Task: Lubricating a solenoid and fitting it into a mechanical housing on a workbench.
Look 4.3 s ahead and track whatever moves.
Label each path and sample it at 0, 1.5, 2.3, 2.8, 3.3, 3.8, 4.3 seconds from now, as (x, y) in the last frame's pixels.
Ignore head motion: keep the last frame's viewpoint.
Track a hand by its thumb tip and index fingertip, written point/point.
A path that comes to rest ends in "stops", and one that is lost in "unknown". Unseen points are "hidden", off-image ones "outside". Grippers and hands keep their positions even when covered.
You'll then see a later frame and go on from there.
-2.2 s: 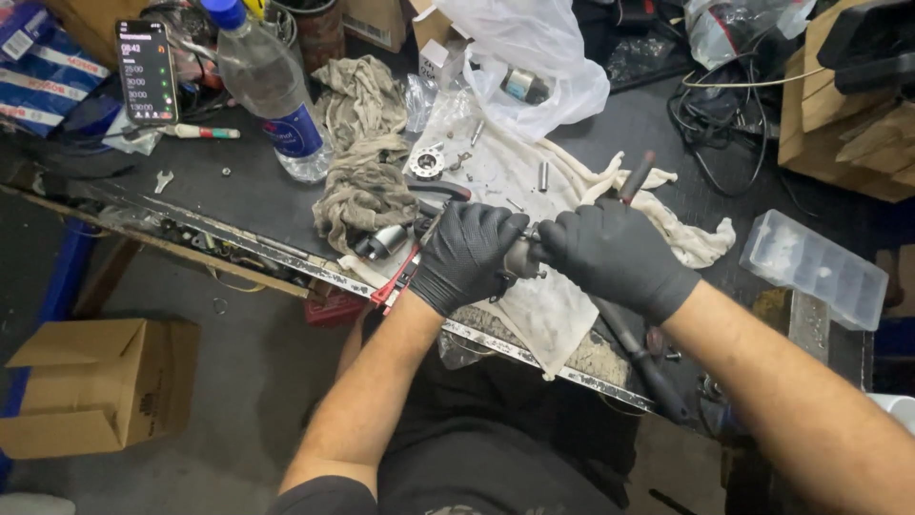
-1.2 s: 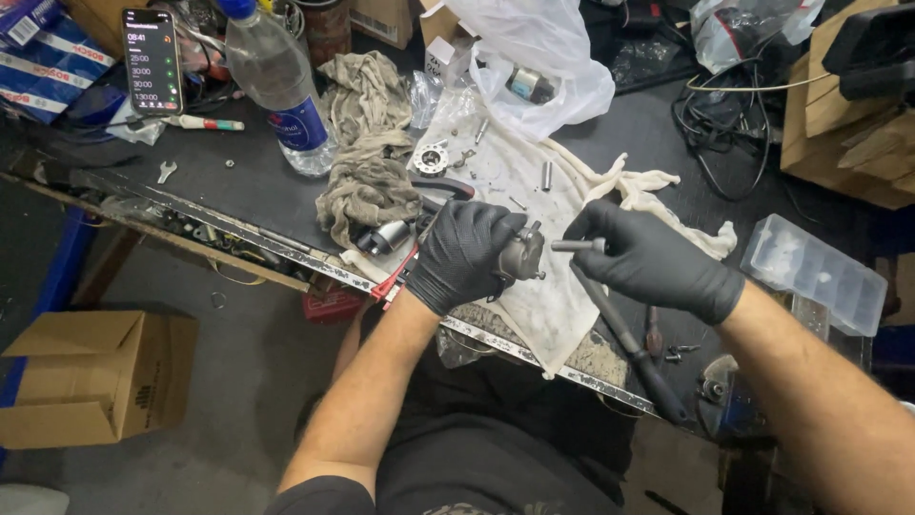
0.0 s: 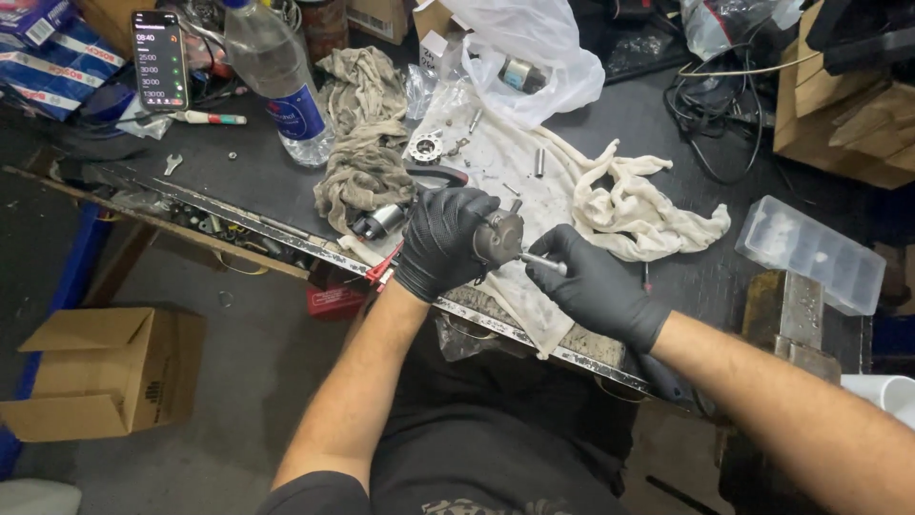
socket wrench with black and red handle: (558, 267) (582, 249) (563, 310) (547, 270) (594, 218) (541, 260) (549, 253)
right hand: (528, 269)/(540, 255) (537, 270)/(523, 236) (524, 255)/(531, 241) (528, 271)/(537, 254) (547, 271)/(536, 257) (536, 267)/(536, 255) (526, 256)/(534, 245)

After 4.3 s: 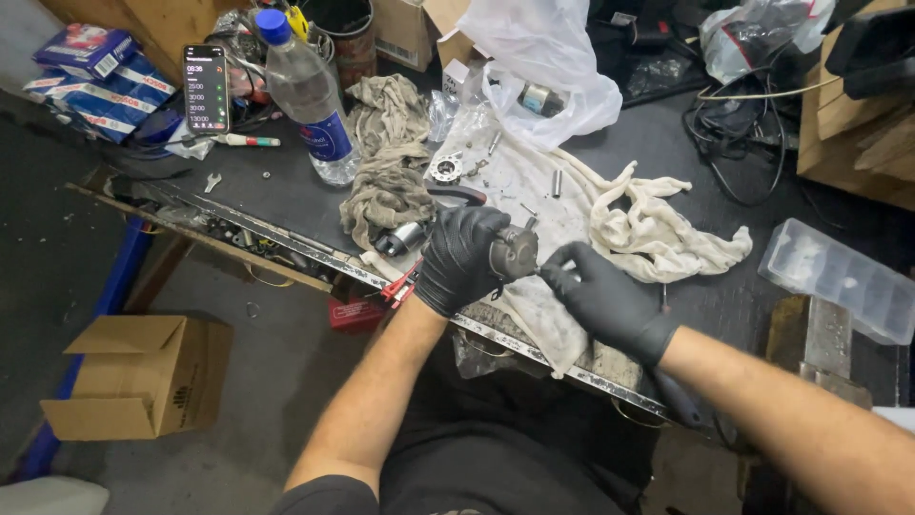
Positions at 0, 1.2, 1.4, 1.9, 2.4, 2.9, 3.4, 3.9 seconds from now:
socket wrench with black and red handle: (563, 272) (563, 271) (617, 238) (572, 283) (572, 288) (587, 312) (584, 308) (562, 276)
right hand: (540, 274)/(548, 264) (538, 276)/(548, 267) (551, 289)/(555, 274) (582, 302)/(550, 273) (566, 303)/(563, 282) (560, 277)/(550, 285) (561, 269)/(554, 280) (555, 279)/(552, 274)

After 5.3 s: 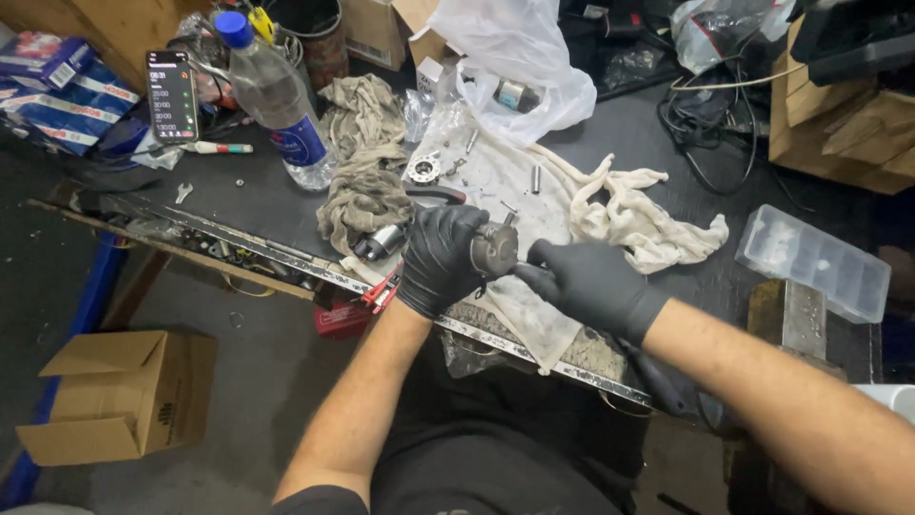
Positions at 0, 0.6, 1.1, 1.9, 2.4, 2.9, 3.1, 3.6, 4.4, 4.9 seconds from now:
socket wrench with black and red handle: (546, 276) (552, 272) (585, 258) (595, 225) (555, 272) (578, 253) (555, 271) (588, 242) (594, 229) (554, 272)

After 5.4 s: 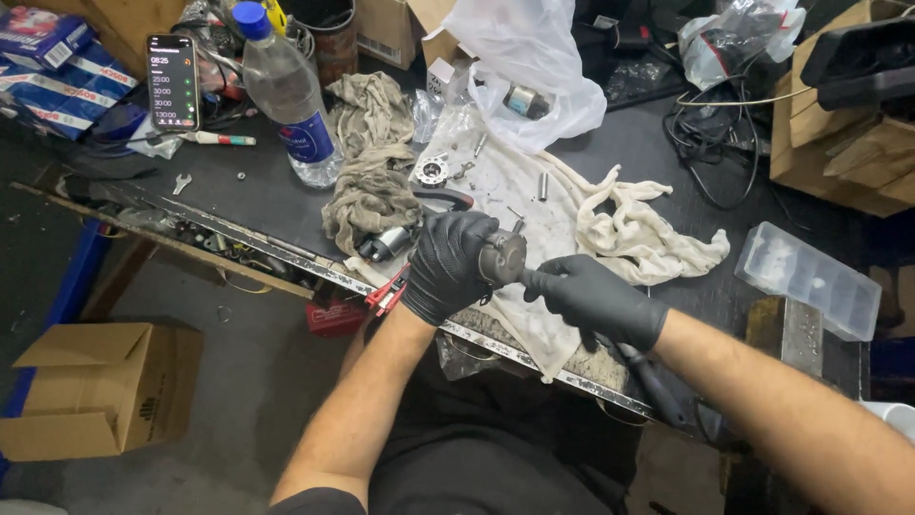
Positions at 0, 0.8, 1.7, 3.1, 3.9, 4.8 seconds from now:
socket wrench with black and red handle: (575, 303) (561, 281) (576, 277) (592, 209) (570, 286) (580, 182)
right hand: (517, 278)/(532, 299) (525, 283)/(540, 287) (560, 285)/(566, 263) (551, 255)/(548, 246) (520, 246)/(541, 259) (543, 230)/(546, 236)

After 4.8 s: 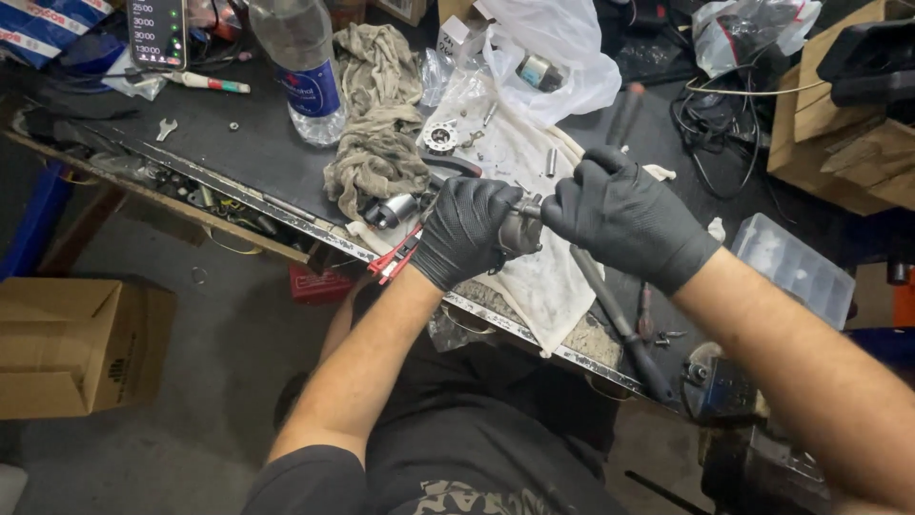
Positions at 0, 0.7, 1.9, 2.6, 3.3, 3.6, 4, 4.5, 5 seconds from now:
socket wrench with black and red handle: (606, 154) (568, 223) (609, 157) (582, 255) (614, 239) (610, 242) (618, 231) (568, 263) (571, 250)
right hand: (562, 203)/(565, 208) (538, 228)/(558, 221) (568, 202)/(572, 210) (525, 210)/(547, 241) (562, 264)/(590, 261) (551, 271)/(577, 269) (557, 267)/(584, 269) (538, 262)/(555, 267) (536, 254)/(552, 256)

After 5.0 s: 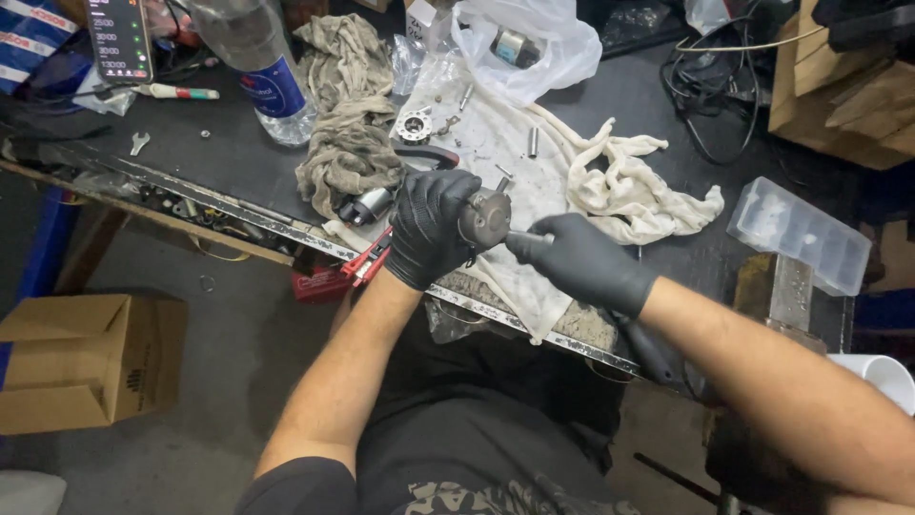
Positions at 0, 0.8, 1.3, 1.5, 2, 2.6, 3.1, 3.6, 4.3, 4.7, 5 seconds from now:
cylindrical metal motor housing: (483, 219) (483, 226) (483, 225) (486, 220) (487, 227) (489, 221) (495, 228) (494, 227) (496, 230) (491, 218) (513, 228)
socket wrench with black and red handle: (546, 240) (582, 192) (580, 207) (544, 245) (576, 223) (570, 235) (585, 150) (538, 210) (565, 221) (529, 216) (551, 201)
left hand: (502, 228)/(477, 184) (500, 229)/(476, 185) (498, 227)/(478, 184) (500, 227)/(482, 185) (503, 227)/(485, 187) (508, 227)/(482, 183) (501, 237)/(497, 190) (492, 235)/(494, 189) (496, 238)/(499, 194) (529, 249)/(483, 184) (562, 262)/(517, 192)
right hand: (508, 248)/(528, 248) (529, 254)/(551, 243) (526, 231)/(545, 240) (507, 262)/(525, 258) (520, 253)/(543, 244) (533, 235)/(555, 228) (520, 213)/(539, 213) (493, 209)/(509, 232) (519, 217)/(532, 219) (533, 233)/(526, 198) (565, 224)/(542, 190)

